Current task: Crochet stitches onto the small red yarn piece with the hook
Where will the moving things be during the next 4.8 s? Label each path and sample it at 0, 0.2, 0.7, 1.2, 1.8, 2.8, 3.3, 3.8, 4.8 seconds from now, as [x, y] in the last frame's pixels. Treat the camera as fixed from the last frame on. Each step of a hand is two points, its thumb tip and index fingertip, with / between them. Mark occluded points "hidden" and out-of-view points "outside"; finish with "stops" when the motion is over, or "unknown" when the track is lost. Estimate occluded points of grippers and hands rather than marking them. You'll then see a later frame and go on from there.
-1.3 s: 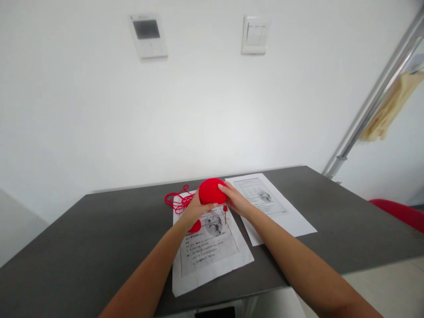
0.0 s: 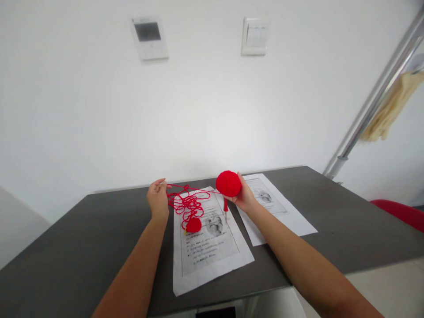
red yarn ball: [229, 184] [222, 187] [212, 191] [220, 190] [229, 180] [214, 188] [216, 196] [215, 194] [212, 188]
left hand: [166, 182]/[164, 180] [191, 188]/[184, 177] [211, 192]/[210, 188] [197, 188]/[197, 186] [165, 181]/[164, 179] [213, 190]/[211, 195] [189, 182]/[188, 179] [194, 189]/[186, 177] [217, 203]/[213, 197]
right hand: [235, 172]/[226, 174] [230, 173]/[218, 179] [220, 184]/[220, 188] [218, 186]/[221, 181] [237, 171]/[227, 169] [219, 187]/[219, 176] [220, 190]/[215, 187] unknown

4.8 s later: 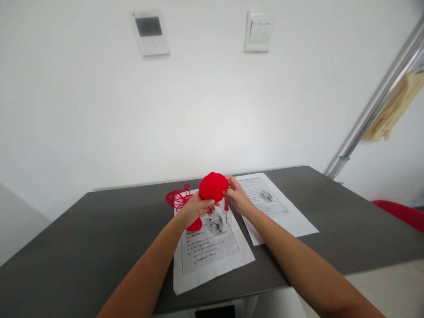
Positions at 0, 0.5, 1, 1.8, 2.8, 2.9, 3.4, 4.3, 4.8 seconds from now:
red yarn ball: [213, 187] [228, 173] [218, 180] [203, 180] stops
small red crocheted piece: [195, 225] [195, 225] [195, 225] [195, 225] [205, 192] [205, 193] [205, 196] [217, 188] [226, 181]
red-handled crochet hook: [227, 204] [227, 204] [227, 204] [226, 205] hidden hidden [222, 193] [231, 202] [238, 199]
left hand: [218, 202]/[214, 196] [201, 187]/[198, 194] [199, 199]/[195, 199] [206, 215]/[203, 214] [208, 190]/[205, 193] [208, 191]/[205, 194] [213, 193]/[207, 195] [203, 183]/[202, 195] [176, 175]/[175, 176]
right hand: [222, 192]/[223, 184] [230, 180]/[233, 178] [224, 180]/[224, 176] [222, 195]/[224, 188] [213, 190]/[212, 187] [213, 190]/[212, 184] [210, 194]/[215, 197] [219, 183]/[222, 189] [229, 176]/[231, 183]

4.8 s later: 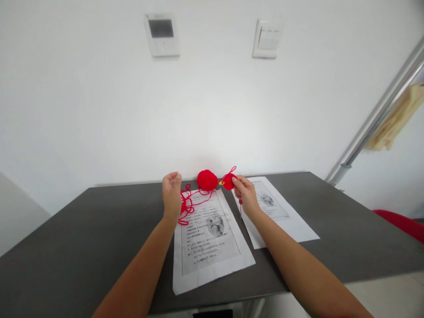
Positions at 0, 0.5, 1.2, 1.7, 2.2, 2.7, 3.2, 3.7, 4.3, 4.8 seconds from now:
small red crocheted piece: [229, 182] [214, 198] [211, 197] [202, 194] [208, 200] [209, 201] [210, 206] [210, 203] [208, 211] [207, 219]
red-handled crochet hook: [240, 201] [226, 199] [226, 204] [216, 195] [244, 183] [238, 187] [231, 198] [227, 204] [225, 207] [223, 204]
left hand: [179, 174]/[177, 175] [184, 172]/[196, 177] [209, 189]/[210, 187] [204, 187]/[200, 185] [211, 192]/[207, 191] [213, 194]/[211, 191] [215, 200]/[210, 176] [212, 195]/[204, 175] [207, 188]/[208, 187] [197, 181]/[197, 181]
right hand: [232, 178]/[233, 185] [214, 193]/[217, 199] [213, 193]/[216, 198] [216, 197]/[215, 190] [226, 184]/[224, 188] [220, 186]/[224, 188] [215, 195]/[216, 198] [213, 198]/[211, 196] [207, 206]/[209, 207] [206, 215]/[208, 213]

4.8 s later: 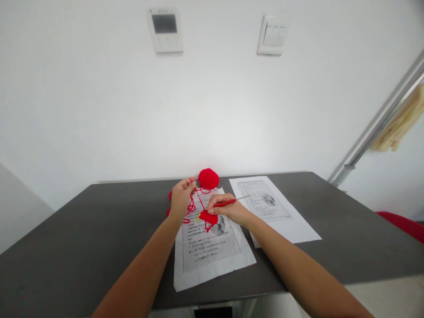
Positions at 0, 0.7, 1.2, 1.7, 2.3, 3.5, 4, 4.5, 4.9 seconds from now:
small red crocheted piece: [209, 217] [227, 199] [210, 214] [215, 197] [208, 202] [206, 175] stops
red-handled crochet hook: [225, 203] [238, 190] [226, 202] [237, 197] [230, 205] [254, 177] [253, 179] [262, 168] [264, 175]
left hand: [199, 180]/[198, 179] [200, 178]/[201, 180] [193, 175]/[198, 173] [207, 181]/[212, 187] [216, 197]/[216, 178] [213, 167]/[211, 138] [211, 166]/[208, 142] stops
right hand: [207, 213]/[209, 211] [225, 193]/[226, 195] [208, 206]/[212, 206] [219, 191]/[218, 194] [218, 197]/[211, 195] [221, 171]/[219, 172] [222, 173]/[217, 170] [231, 169]/[227, 169] [227, 173]/[225, 175]

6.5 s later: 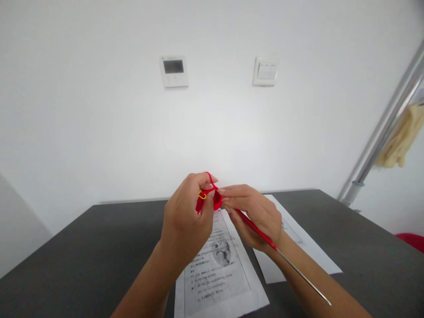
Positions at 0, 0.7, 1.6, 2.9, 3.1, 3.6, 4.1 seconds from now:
small red crocheted piece: [213, 200] [214, 199] [215, 196] [210, 197] [210, 197] [210, 187] [210, 188]
red-handled crochet hook: [256, 230] [260, 227] [246, 222] [258, 206] [260, 199] [248, 207] [255, 186]
left hand: [205, 191]/[214, 186] [215, 192]/[213, 181] [222, 183]/[209, 170] [215, 188]/[207, 175] [214, 188]/[207, 175] [211, 180]/[205, 167] [206, 183]/[207, 170]
right hand: [227, 207]/[218, 209] [228, 203]/[224, 203] [227, 202]/[221, 198] [232, 200]/[222, 200] [232, 196]/[225, 197] [227, 195]/[216, 192] [233, 181]/[228, 182]

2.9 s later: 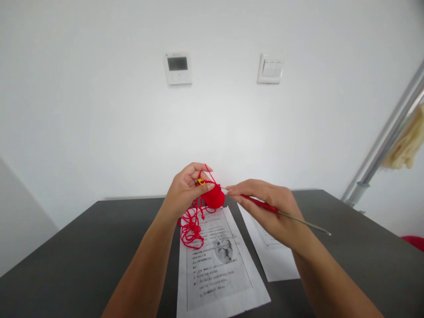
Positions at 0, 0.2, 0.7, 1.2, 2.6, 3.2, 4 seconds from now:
small red crocheted piece: [213, 194] [212, 195] [213, 184] [213, 186] [206, 199] [201, 210] [202, 199]
red-handled crochet hook: [262, 204] [264, 197] [251, 205] [259, 184] [271, 227] [242, 192] [252, 187]
left hand: [218, 185]/[210, 173] [217, 186]/[210, 173] [214, 177]/[208, 164] [209, 181]/[210, 167] [210, 188]/[205, 171] [208, 201]/[204, 186] [209, 192]/[203, 179]
right hand: [235, 198]/[225, 197] [235, 193]/[228, 195] [230, 192]/[219, 189] [236, 178]/[231, 179] [235, 210]/[225, 210] [233, 187]/[228, 190] [234, 183]/[233, 186]

